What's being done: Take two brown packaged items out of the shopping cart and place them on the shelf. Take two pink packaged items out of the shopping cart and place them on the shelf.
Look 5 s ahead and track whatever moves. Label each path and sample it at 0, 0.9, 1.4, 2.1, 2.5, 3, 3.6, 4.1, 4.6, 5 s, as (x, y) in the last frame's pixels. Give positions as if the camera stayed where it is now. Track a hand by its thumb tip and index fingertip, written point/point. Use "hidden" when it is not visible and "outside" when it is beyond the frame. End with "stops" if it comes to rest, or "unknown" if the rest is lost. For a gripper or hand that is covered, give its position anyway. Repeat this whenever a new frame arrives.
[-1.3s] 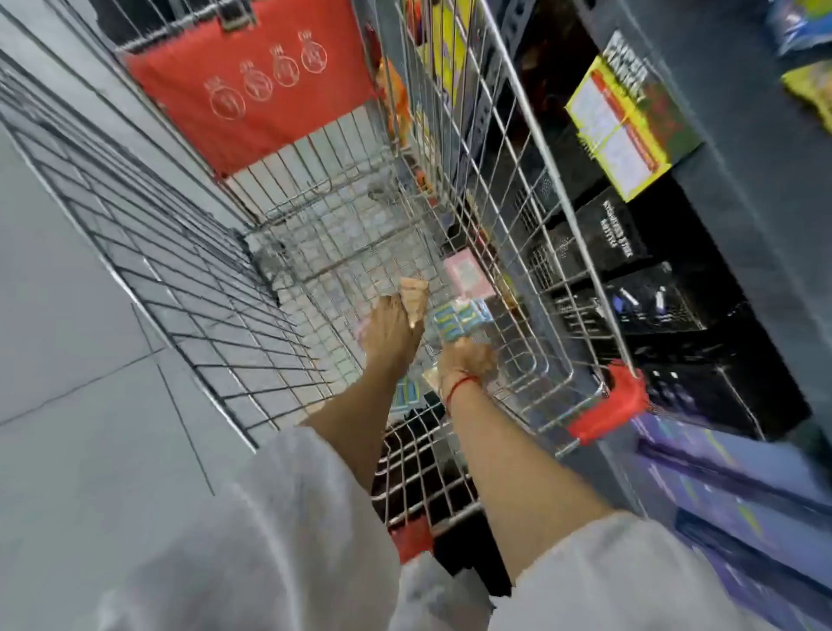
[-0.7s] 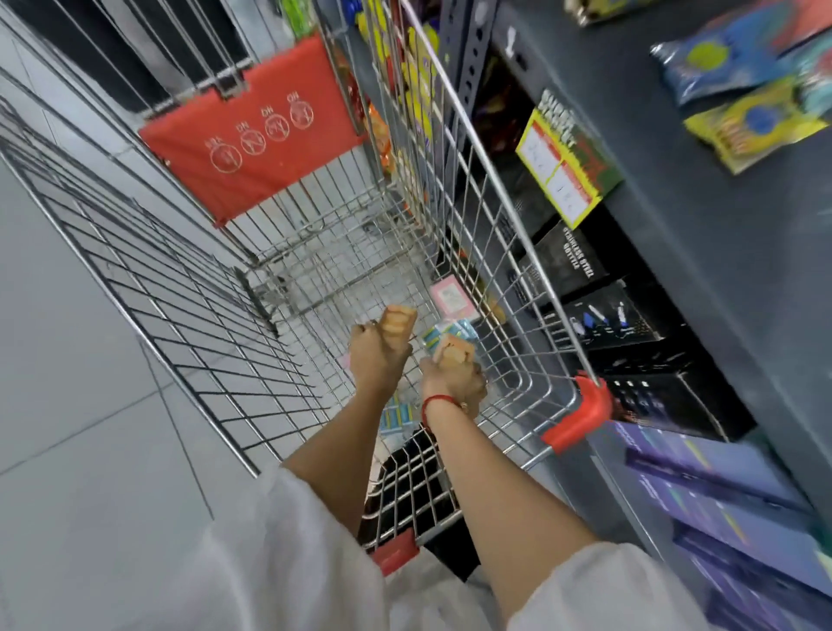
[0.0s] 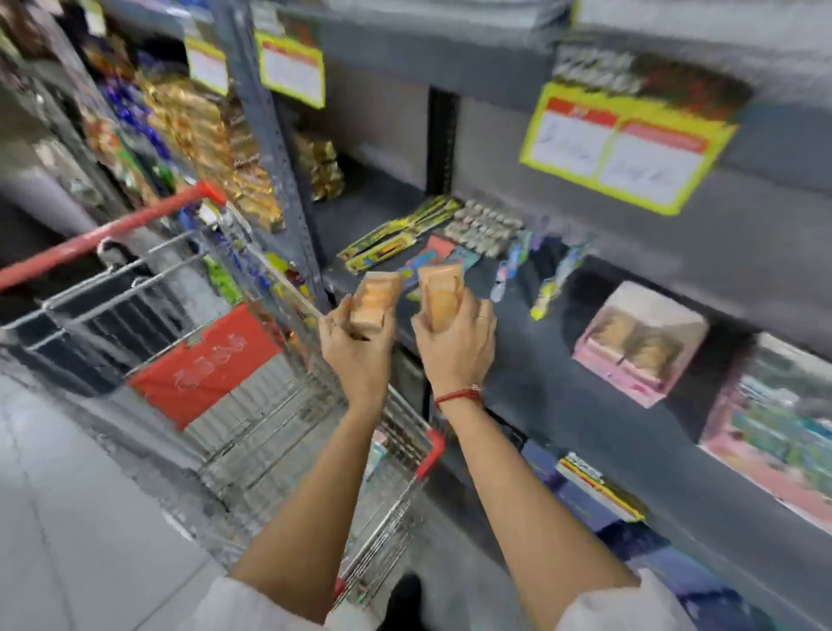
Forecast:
brown packaged item: (374, 301) (612, 330) hidden hidden hidden hidden hidden (625, 325) (625, 325) hidden
brown packaged item: (441, 295) (653, 346) (654, 344) (654, 344) (654, 344) (654, 344) (654, 344) (654, 344) (654, 344) hidden
pink packaged item: (284, 482) (284, 482) (284, 482) (284, 482) (304, 499) (310, 496) (291, 464) (294, 362) (522, 254) (628, 318)
pink packaged item: hidden hidden hidden hidden (351, 427) (354, 437) (338, 424) (349, 358) (578, 281) (674, 342)
left hand: (389, 310)/(352, 299) (598, 341)/(606, 329) (563, 320)/(572, 302) (287, 434)/(268, 425) (306, 498)/(281, 508) (332, 498)/(303, 517) (311, 468)/(290, 485) (313, 375)/(296, 382) (532, 284)/(503, 287) (637, 334)/(618, 305)
right hand: (418, 316)/(462, 295) (663, 377)/(670, 352) (593, 332)/(602, 311) (318, 429)/(317, 419) (347, 436)/(359, 431) (348, 452)/(365, 427) (326, 446)/(338, 413) (345, 386)/(361, 361) (555, 297)/(596, 277) (634, 351)/(692, 343)

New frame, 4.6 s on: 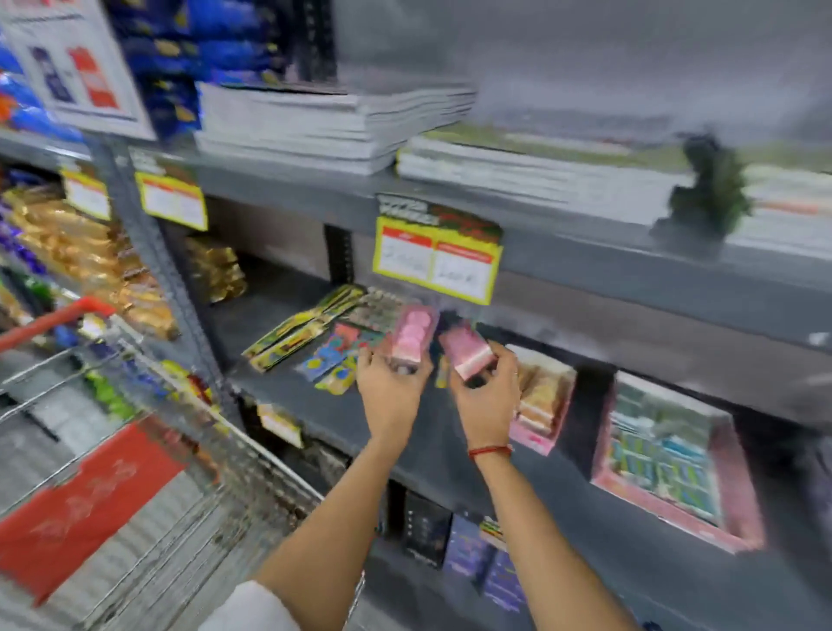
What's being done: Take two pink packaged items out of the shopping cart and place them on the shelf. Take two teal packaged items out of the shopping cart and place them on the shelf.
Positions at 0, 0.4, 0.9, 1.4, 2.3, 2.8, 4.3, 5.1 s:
pink packaged item: (413, 334) (515, 377) (517, 370) stops
pink packaged item: (467, 351) (555, 393) (549, 380) stops
teal striped packaged item: outside outside outside outside outside outside (607, 409) (646, 452)
teal striped packaged item: (301, 608) (301, 608) (301, 608) (301, 608) (301, 608) (302, 624) (648, 409) (672, 463)
left hand: (429, 359)/(405, 364) (526, 390)/(507, 367) (501, 385)/(505, 366) (363, 382)/(366, 371) outside outside (607, 421)/(611, 417) (643, 474)/(630, 455)
right hand: (451, 368)/(480, 346) (528, 405)/(570, 390) (544, 399)/(553, 374) (394, 373)/(391, 367) (290, 579)/(278, 578) (303, 594)/(296, 583) (664, 427)/(682, 413) (687, 481)/(716, 468)

